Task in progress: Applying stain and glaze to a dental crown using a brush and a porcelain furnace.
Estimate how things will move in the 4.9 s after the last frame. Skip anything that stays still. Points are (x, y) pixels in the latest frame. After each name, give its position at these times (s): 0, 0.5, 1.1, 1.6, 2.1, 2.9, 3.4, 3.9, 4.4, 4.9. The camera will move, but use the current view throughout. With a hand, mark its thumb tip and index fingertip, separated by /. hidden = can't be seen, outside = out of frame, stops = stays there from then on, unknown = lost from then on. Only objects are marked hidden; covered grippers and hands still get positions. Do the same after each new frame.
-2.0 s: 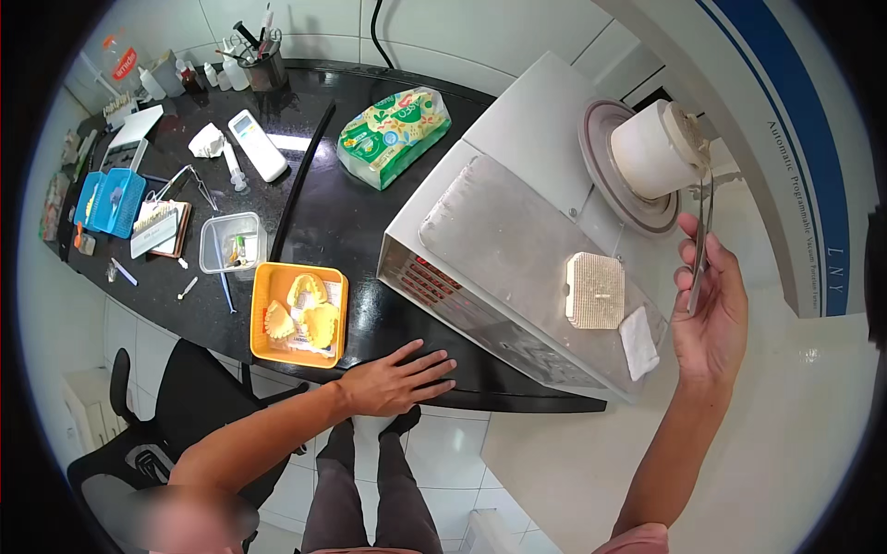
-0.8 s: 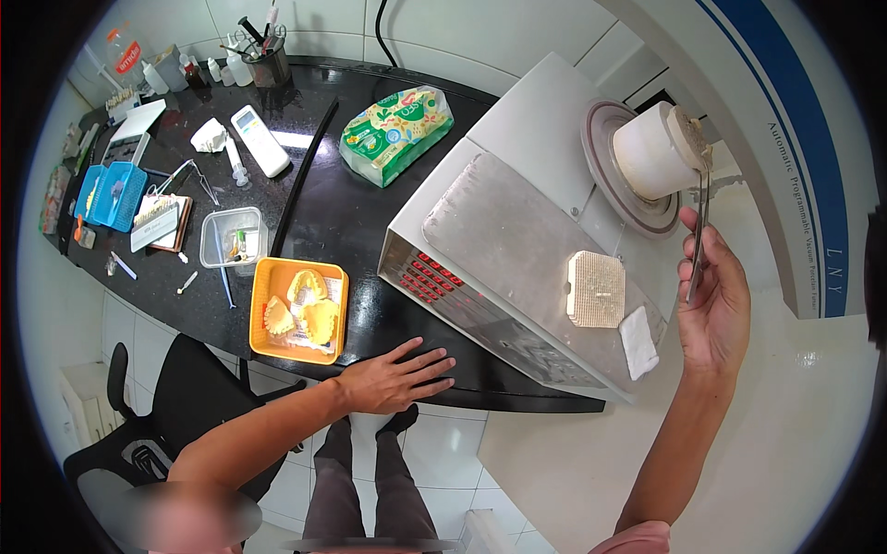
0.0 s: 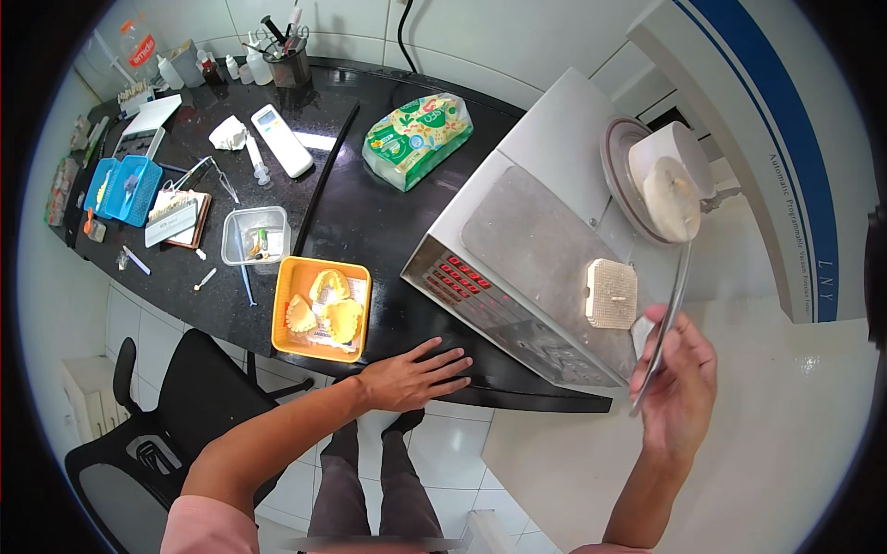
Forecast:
long metal tweezers: (667, 325) (546, 360) (546, 366) (469, 388) (424, 328) (416, 340) stops
round ceramic firing tray: (672, 199) (554, 244) (552, 246) stops
white VITA tooth shade guide: (172, 222) (172, 222) (172, 222) (172, 222) (172, 222) (172, 222) (172, 222) (172, 222) (163, 210) (179, 153)
black mesh office chair: (215, 399) (215, 399) (215, 399) (215, 399) (215, 399) (194, 405) (152, 378) (142, 387) (140, 356) (140, 356)
left hand: (433, 399)/(469, 379) (432, 401)/(472, 380) (435, 400)/(474, 380) (443, 388)/(475, 373) (267, 459)/(263, 429) (156, 344)/(142, 325) (151, 334)/(150, 333) (150, 332)/(148, 327) (174, 332)/(177, 321) (175, 334)/(178, 320)
right hand: (676, 330)/(651, 309) (552, 368)/(535, 351) (555, 378)/(535, 360) (479, 409)/(481, 396) (446, 345)/(452, 331) (360, 401)/(380, 383) (352, 380)/(371, 370) (165, 333)/(154, 311) (176, 223)/(179, 188) (205, 159)/(213, 130)

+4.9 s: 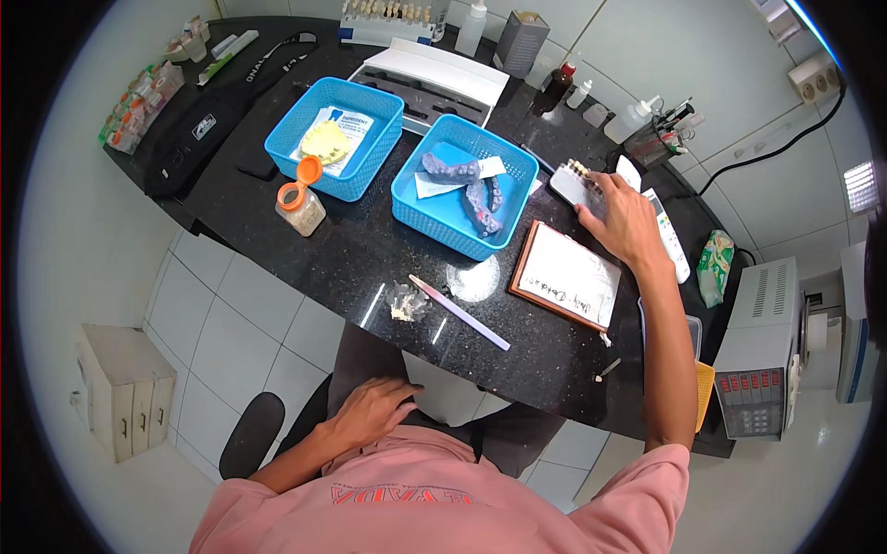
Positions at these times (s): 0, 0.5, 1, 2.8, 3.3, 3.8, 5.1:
white VITA tooth shade guide: (578, 188) (592, 204) (608, 222) hidden hidden hidden hidden
brown-edged palette lid with handwritten label: (567, 277) (567, 277) (581, 282) (600, 212) stops
black-handled brush: (538, 158) (540, 139) (742, 181) (627, 391) stops
left hand: (412, 408)/(419, 389) (419, 423)/(427, 406) (572, 322)/(609, 275) unknown
right hand: (584, 210)/(597, 179) (556, 153)/(555, 139) (743, 178)/(750, 151) unknown

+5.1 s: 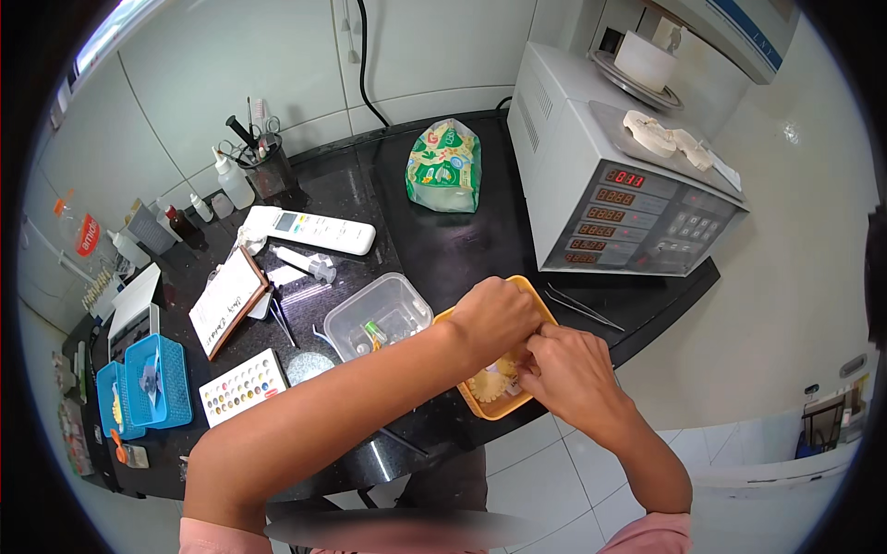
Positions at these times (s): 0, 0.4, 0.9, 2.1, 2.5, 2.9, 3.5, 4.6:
brown-edged palette lid with handwritten label: (229, 301) (229, 301) (229, 301) (229, 301) (229, 301) (229, 301) (214, 310) (170, 280)
folded white paper slip with blue logo: hidden (527, 308) (530, 267) (504, 353) stops
small white dental crown: hidden hidden hidden (549, 427) (435, 507) hidden hidden hidden
left hand: (490, 342)/(506, 324) (507, 285)/(508, 273) (483, 265)/(471, 260) (503, 426)/(499, 395) (429, 509)/(436, 494) (344, 528)/(355, 522) (296, 528)/(301, 519) (290, 525)/(294, 520)
right hand: (530, 366)/(538, 357) (531, 365)/(539, 356) (528, 363)/(535, 354) (553, 428)/(559, 417) (445, 508)/(438, 499) (360, 415)/(355, 405) (252, 321)/(241, 301) (221, 230)/(236, 219)

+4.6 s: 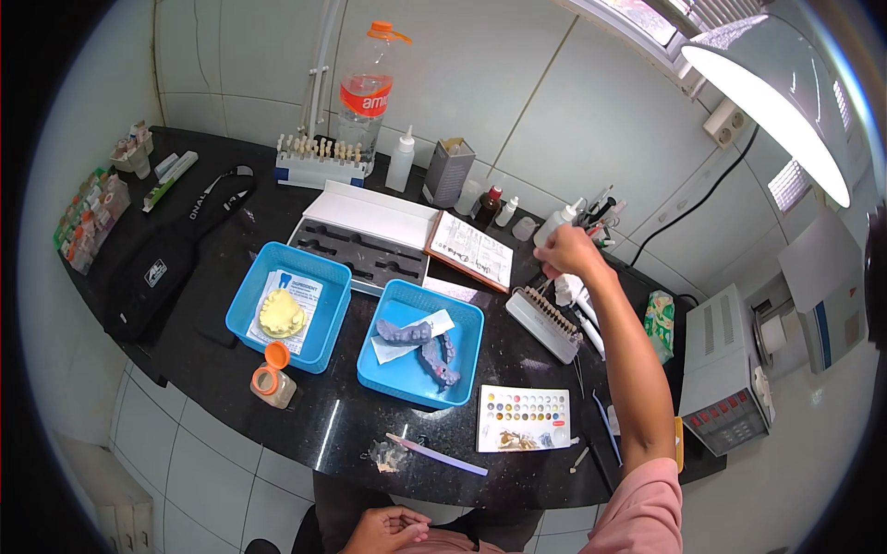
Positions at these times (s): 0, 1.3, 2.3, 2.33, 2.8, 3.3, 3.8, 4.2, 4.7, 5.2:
small white dental crown: hidden (438, 522) (478, 540) (479, 540) (478, 530) (471, 533) (479, 539) (471, 538) hidden hidden
metal locking forceps with ring handles: (543, 284) hidden outside outside outside outside outside outside outside outside
left hand: (427, 527)/(429, 522) (435, 528)/(441, 515) (472, 543)/(478, 537) (472, 542)/(477, 537) (474, 535)/(480, 525) (465, 539)/(474, 522) (478, 545)/(485, 526) (477, 545)/(480, 530) outside/(502, 549) (489, 542)/(494, 539)
right hand: (531, 253)/(545, 255) (539, 512)/(514, 537) outside outside outside outside outside outside outside outside

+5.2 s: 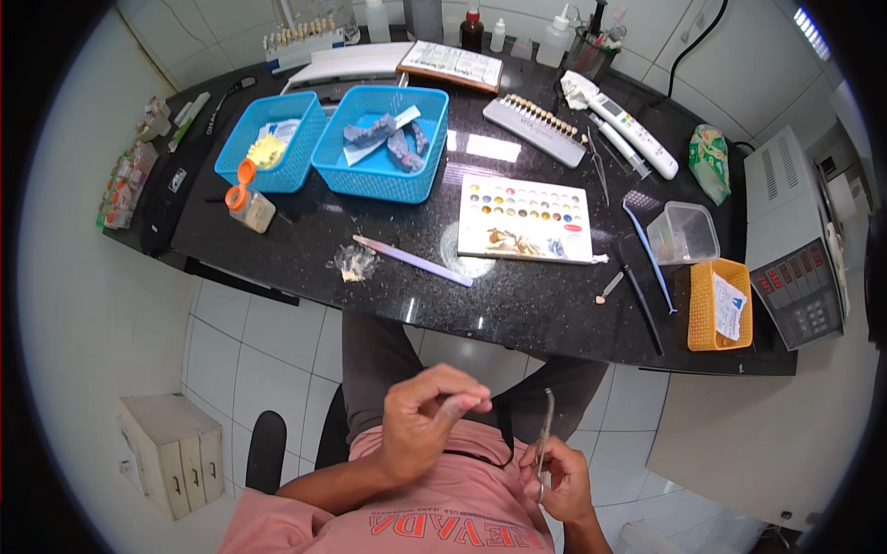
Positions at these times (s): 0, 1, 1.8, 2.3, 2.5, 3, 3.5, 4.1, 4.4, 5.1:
small white dental crown: hidden (505, 307) (506, 305) (535, 398) (531, 419) (531, 443) (527, 438) (529, 443) (527, 439) (515, 434)
metal locking forceps with ring handles: (543, 440) (553, 457) (560, 458) (617, 447) (646, 434) (622, 421) (600, 393) (576, 405) (553, 452) (542, 453)
left hand: (472, 393)/(480, 390) (550, 415)/(553, 411) (498, 314)/(506, 291) (528, 395)/(533, 385) (524, 424)/(532, 405) (521, 443)/(527, 433) (519, 442)/(524, 433) (527, 451)/(533, 431) (521, 450)/(525, 428) (509, 435)/(524, 420)
right hand: (520, 488)/(527, 466) (576, 502)/(525, 494) (557, 505)/(539, 485) (549, 463)/(568, 438) (546, 443)/(570, 420) (535, 447)/(540, 435) (536, 434)/(535, 426) (531, 442)/(548, 426) (523, 475)/(541, 441) (525, 486)/(544, 446)

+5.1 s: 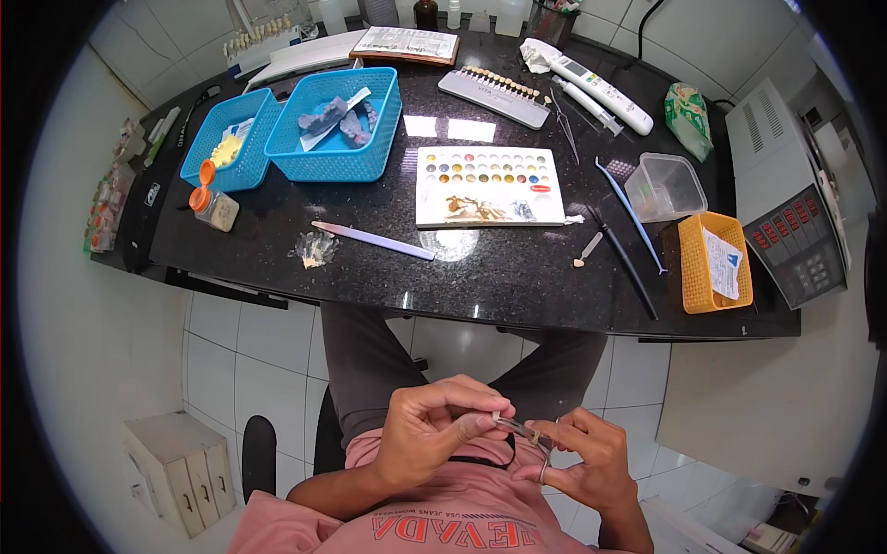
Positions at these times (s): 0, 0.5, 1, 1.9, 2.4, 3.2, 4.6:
black-handled brush: (628, 266) (628, 266) (628, 266) (628, 266) (617, 246) (610, 183) (710, 178)
small white dental crown: (496, 417) hidden hidden (482, 326) (461, 302) (426, 328) (439, 356)
metal locking forceps with ring handles: (534, 436) (533, 441) (532, 442) (494, 364) (469, 332) (446, 352) (466, 355)
left hand: (489, 418)/(504, 401) (488, 416)/(504, 403) (489, 415)/(508, 401) (492, 369)/(505, 358) (464, 335)/(474, 322) (448, 349)/(452, 334) (456, 371)/(456, 350)
right hand: (517, 473)/(534, 428) (517, 479)/(527, 435) (515, 485)/(522, 437) (492, 411)/(510, 373) (637, 263)/(640, 238) (606, 179)/(576, 152) (675, 168)/(676, 178)

